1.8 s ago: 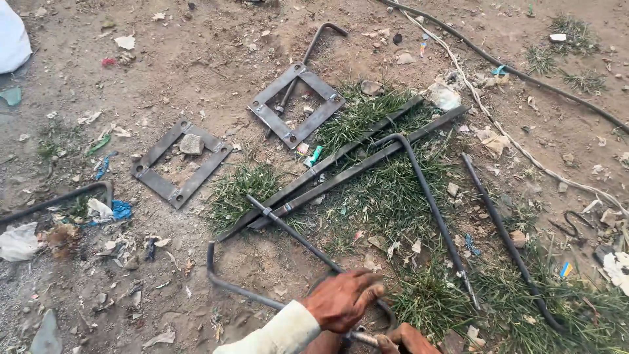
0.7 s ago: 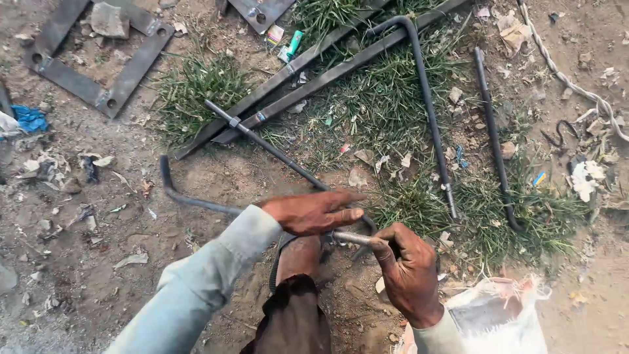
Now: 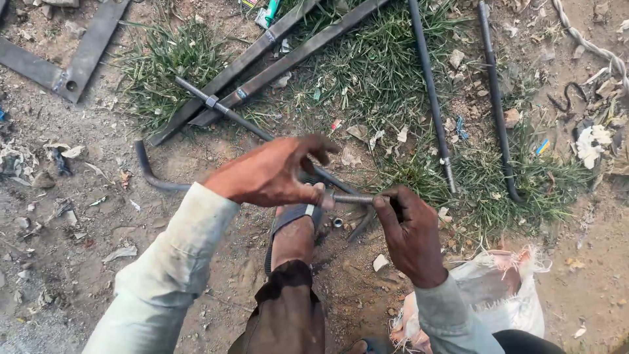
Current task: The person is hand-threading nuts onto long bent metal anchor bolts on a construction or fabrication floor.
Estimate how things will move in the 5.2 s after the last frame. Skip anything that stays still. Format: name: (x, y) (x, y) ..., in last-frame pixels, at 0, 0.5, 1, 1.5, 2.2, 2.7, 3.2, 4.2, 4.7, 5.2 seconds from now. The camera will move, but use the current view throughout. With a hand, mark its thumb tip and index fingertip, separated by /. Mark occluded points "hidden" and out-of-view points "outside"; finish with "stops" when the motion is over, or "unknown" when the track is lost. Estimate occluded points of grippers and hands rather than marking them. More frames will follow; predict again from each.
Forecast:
bent steel anchor bolt: (246, 193) (262, 142) (258, 151) stops
bent steel anchor bolt: (426, 64) (426, 64) (426, 64) (426, 64) (490, 118) (518, 74) (410, 188) (331, 234) (322, 237) (318, 235)
steel hex nut: (327, 200) (355, 116) hidden hidden (347, 125) stops
short straight bolt: hidden (454, 274) (432, 270) (589, 303) (484, 225) stops
left hand: (332, 187)/(327, 136) (324, 141)/(313, 120) (353, 181)/(347, 166) (363, 230)/(365, 212) (350, 230)/(357, 212) (459, 194)/(489, 176) (436, 278)/(429, 268) (374, 263)/(366, 253) (371, 267)/(356, 260) (367, 268)/(357, 260)
right hand: (376, 199)/(380, 203) (423, 220)/(426, 200) (422, 280)/(428, 267) (592, 304)/(590, 313) (457, 182)/(468, 177) (465, 237)/(450, 235) (482, 267)/(453, 266) (449, 276)/(451, 249) (438, 284)/(444, 258) (456, 279)/(446, 248)

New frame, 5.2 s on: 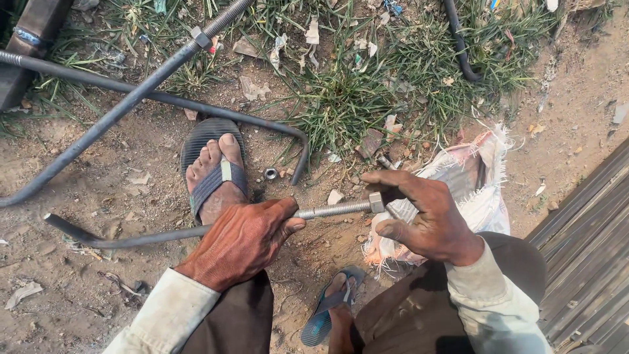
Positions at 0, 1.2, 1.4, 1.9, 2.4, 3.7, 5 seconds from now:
bent steel anchor bolt: (201, 231) (205, 231) (202, 234) (199, 231) (198, 235) (130, 240) (129, 245)
steel hex nut: (376, 203) (372, 204) (370, 213) (370, 215) (368, 224) (325, 208) (323, 196)
left hand: (295, 224)/(282, 218) (300, 226)/(282, 222) (301, 231)/(284, 228) (300, 234)/(284, 225) (299, 236)/(281, 231) (273, 223)/(242, 223) (265, 219)/(237, 225)
right hand: (384, 229)/(375, 177) (374, 225)/(371, 193) (364, 233)/(369, 202) (384, 232)/(380, 211) (366, 250)/(364, 200) (310, 224)/(319, 183) (321, 192)/(317, 185)

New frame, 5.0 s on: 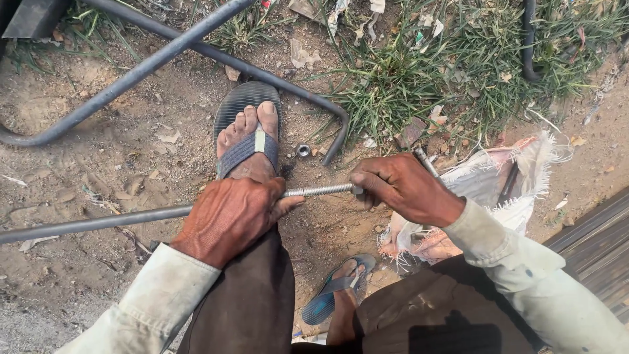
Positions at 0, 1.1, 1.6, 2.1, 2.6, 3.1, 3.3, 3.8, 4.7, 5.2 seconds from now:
left hand: (297, 203)/(265, 203) (288, 206)/(265, 206) (282, 206)/(261, 206) (272, 190)/(257, 187) (272, 186)/(256, 183) (282, 197)/(267, 190) (283, 200)/(265, 196) (284, 202)/(263, 202) (283, 211)/(263, 208) (283, 209)/(261, 206)
right hand: (357, 183)/(352, 175) (337, 199)/(334, 181) (337, 206)/(333, 175) (314, 195)/(316, 173) (287, 196)/(287, 178) (356, 200)/(361, 184) (356, 196)/(368, 167) (350, 196)/(355, 171) (351, 207)/(349, 183) (355, 206)/(352, 177)

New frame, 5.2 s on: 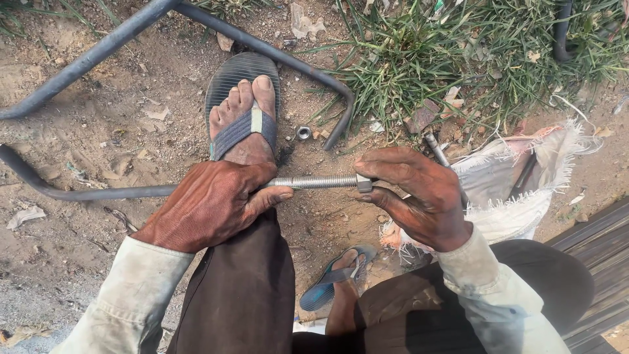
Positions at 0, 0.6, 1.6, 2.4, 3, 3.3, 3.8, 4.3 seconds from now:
steel hex nut: (364, 183) (359, 177) (360, 181) (358, 177) (356, 181) (352, 188) (356, 181) (357, 181)
right hand: (364, 197)/(364, 167) (351, 198)/(358, 162) (362, 202)/(361, 162) (351, 194)/(363, 164) (356, 197)/(355, 162) (353, 198)/(349, 173) (350, 214)/(362, 159) (347, 209)/(360, 161)

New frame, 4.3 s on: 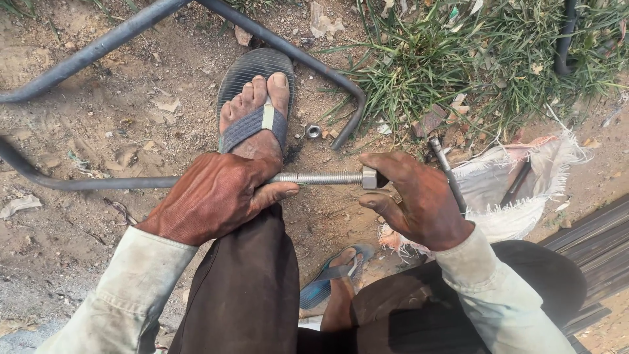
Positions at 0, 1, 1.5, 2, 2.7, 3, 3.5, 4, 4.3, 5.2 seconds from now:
bent steel anchor bolt: (169, 182) (160, 187) (160, 184) (160, 182) (153, 189) (156, 187) (151, 188) (153, 187) (151, 191) (139, 186)
steel hex nut: (370, 178) (362, 180) (359, 178) (358, 174) (356, 188) (361, 182) (349, 177) (352, 182) (346, 191) (337, 165)
left hand: (291, 195)/(265, 187) (288, 196)/(257, 186) (285, 194)/(252, 187) (285, 193)/(253, 185) (284, 200)/(251, 190) (286, 198)/(252, 188) (278, 191)/(241, 184) (281, 201)/(245, 188) (278, 205)/(244, 190) (267, 185)/(240, 171)
right hand: (358, 206)/(373, 158) (352, 198)/(359, 162) (367, 199)/(365, 154) (372, 186)/(369, 162) (351, 207)/(348, 170) (348, 204)/(362, 163) (352, 201)/(352, 152) (362, 209)/(363, 168) (357, 195)/(347, 169) (336, 207)/(340, 150)

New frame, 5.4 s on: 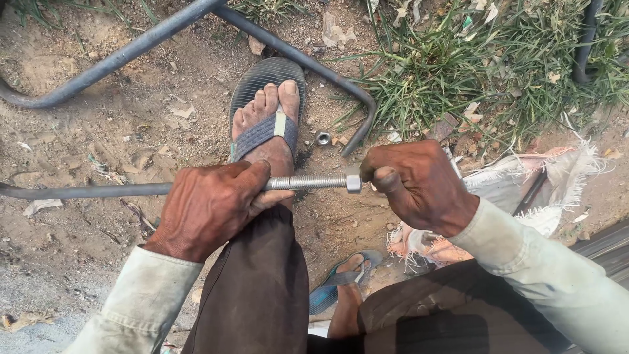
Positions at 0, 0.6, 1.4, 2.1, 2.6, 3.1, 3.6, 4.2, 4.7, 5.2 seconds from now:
bent steel anchor bolt: (160, 189) (166, 189) (188, 190) (189, 166) (197, 170) (190, 171) (196, 167) (204, 178) (198, 176) (193, 182)
steel hex nut: (354, 183) (357, 186) (371, 150) (358, 98) (347, 105) (328, 95) (325, 89) (334, 120) (325, 122) (320, 126)
left hand: (287, 197)/(252, 186) (293, 201)/(252, 192) (310, 175)/(277, 169) (315, 135)/(282, 129) (314, 138)/(286, 132) (303, 116)/(273, 121) (297, 103)/(268, 115) (305, 128)/(298, 112) (294, 123)/(290, 108) (289, 126)/(286, 115)
right hand: (376, 189)/(373, 171) (395, 195)/(377, 179) (492, 151)/(365, 80) (494, 260)/(372, 186) (475, 218)/(360, 179) (461, 207)/(370, 145) (456, 254)/(333, 195) (446, 151)/(361, 90) (450, 119)/(351, 59) (444, 100)/(341, 41)

